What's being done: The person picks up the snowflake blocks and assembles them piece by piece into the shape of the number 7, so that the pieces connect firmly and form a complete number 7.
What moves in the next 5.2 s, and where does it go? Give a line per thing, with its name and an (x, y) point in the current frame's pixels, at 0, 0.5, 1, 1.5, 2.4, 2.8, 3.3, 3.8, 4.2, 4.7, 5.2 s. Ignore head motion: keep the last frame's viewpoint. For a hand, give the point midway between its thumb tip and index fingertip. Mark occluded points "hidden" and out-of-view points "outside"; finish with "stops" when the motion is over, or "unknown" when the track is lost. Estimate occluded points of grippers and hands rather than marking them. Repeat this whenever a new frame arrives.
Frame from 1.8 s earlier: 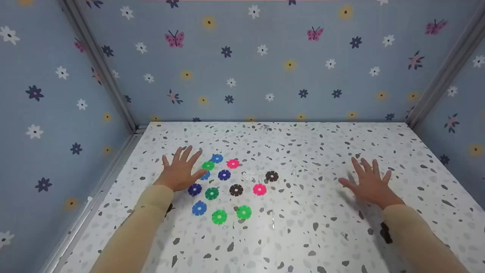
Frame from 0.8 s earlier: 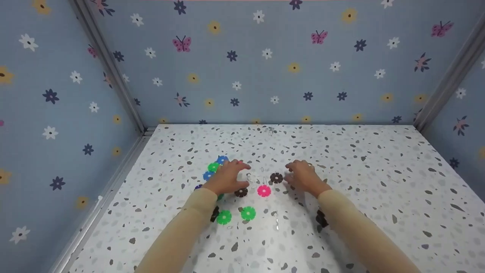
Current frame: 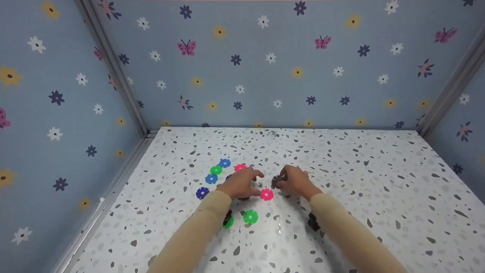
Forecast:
brown snowflake block: (278, 180) (285, 176) (306, 174) (306, 178) (293, 182) stops
pink snowflake block: (267, 195) (267, 195) (267, 195) (267, 196) (272, 184) (277, 183) (280, 183) stops
left hand: (257, 181) (261, 182) (263, 188) (263, 191) (268, 183) (272, 182) (273, 182) (276, 183) (276, 182) (267, 177) (247, 184)
right hand: (273, 177) (279, 171) (302, 168) (303, 172) (289, 174) stops

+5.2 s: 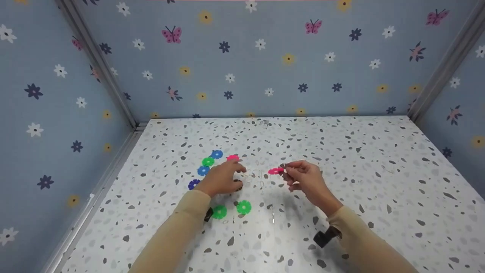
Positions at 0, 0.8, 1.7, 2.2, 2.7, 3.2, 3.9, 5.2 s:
brown snowflake block: (236, 184) (237, 184) (253, 177) (259, 178) (260, 178) (262, 179) (266, 174) (269, 175)
left hand: (239, 174) (234, 181) (249, 173) (254, 173) (254, 176) (259, 173) (264, 168) (243, 187)

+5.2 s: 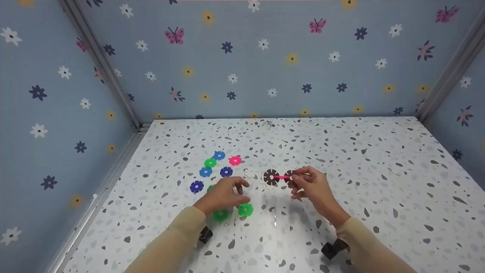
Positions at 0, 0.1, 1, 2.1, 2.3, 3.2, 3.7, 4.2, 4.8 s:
brown snowflake block: (292, 179) (292, 179) (291, 181) (291, 182) (291, 183) (289, 185) stops
pink snowflake block: (282, 177) (282, 178) (281, 180) (282, 180) (280, 182) (280, 184) (280, 186) stops
brown snowflake block: (271, 177) (271, 178) (272, 179) (271, 181) (270, 182) (269, 186) stops
light green snowflake block: (246, 209) (246, 209) (246, 209) (247, 196) (247, 192) (254, 186) (258, 187) stops
left hand: (244, 189) (245, 196) (243, 207) (244, 194) (245, 190) (250, 184) (254, 184) stops
right hand: (288, 172) (288, 172) (287, 173) (287, 175) (286, 176) (285, 178) (285, 179) stops

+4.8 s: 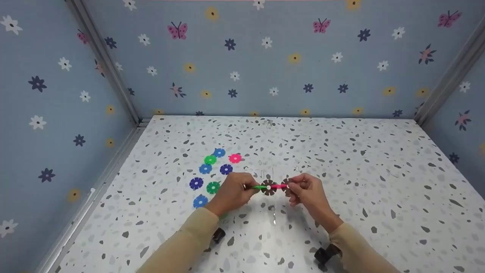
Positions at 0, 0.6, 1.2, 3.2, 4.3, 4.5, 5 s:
light green snowflake block: (259, 187) (258, 185) (259, 186) hidden (259, 185) (260, 183) (261, 176)
dark green snowflake block: (214, 188) (214, 188) (214, 188) (247, 187) (248, 183) (249, 182) (251, 172)
left hand: (254, 186) (241, 179) (218, 177) (244, 178) (242, 175) (232, 182) (216, 207)

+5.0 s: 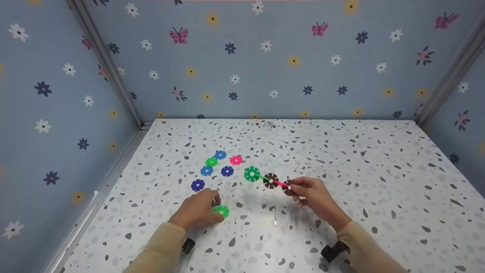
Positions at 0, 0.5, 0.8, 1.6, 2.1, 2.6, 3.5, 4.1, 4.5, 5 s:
brown snowflake block: (289, 187) (288, 188) (286, 188) (284, 189) (282, 190) (282, 189) (279, 190) stops
brown snowflake block: (271, 180) (274, 172) (273, 172) (275, 171) (273, 171) (274, 171) (273, 171) stops
light green snowflake block: (261, 177) (268, 165) (268, 164) (271, 161) (269, 162) (270, 162) (270, 162) (267, 164) stops
dark green snowflake block: (252, 174) (261, 157) (261, 156) (267, 153) (264, 153) (266, 153) (267, 153) (263, 156) stops
light green snowflake block: (221, 212) (228, 212) (244, 201) (265, 192) (267, 193) (268, 193) (271, 192) stops
left hand: (217, 208) (225, 205) (238, 196) (262, 190) (264, 191) (264, 191) (266, 192) (255, 193) (218, 191) (196, 200)
right hand: (284, 182) (283, 185) (282, 186) (280, 185) (279, 186) (278, 186) (278, 189) stops

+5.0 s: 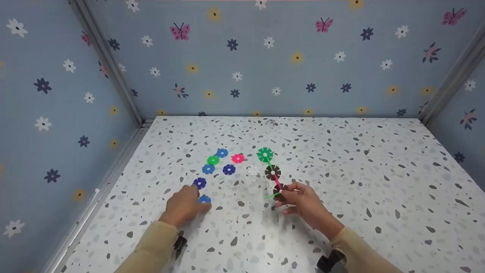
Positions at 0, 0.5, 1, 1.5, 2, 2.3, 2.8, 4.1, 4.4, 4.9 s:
brown snowflake block: (280, 191) (280, 190) (282, 190) (282, 191) (282, 190) (282, 188) (282, 188) (285, 176) (287, 175) (288, 172)
pink snowflake block: (277, 182) (277, 180) (280, 180) (281, 181) (281, 180) (281, 178) (281, 178) (275, 171) (277, 172) (278, 168)
light green snowflake block: (269, 163) (270, 161) (275, 160) (278, 161) (277, 160) (278, 157) (278, 158) (256, 162) stops
dark green snowflake block: (264, 155) (267, 151) (273, 149) (276, 151) (275, 149) (276, 146) (276, 147) (247, 156) stops
light green snowflake block: (273, 195) (272, 195) (272, 194) (271, 194) (272, 193) (271, 190) (273, 191) (280, 186) (284, 186) (284, 183)
light blue snowflake block: (204, 202) (208, 199) (237, 196) (253, 195) (259, 195) (258, 192) (262, 194) (275, 195) (280, 195) (280, 192)
left hand: (198, 198) (205, 194) (232, 195) (250, 193) (255, 192) (255, 190) (258, 190) (265, 193) (227, 183) (195, 178)

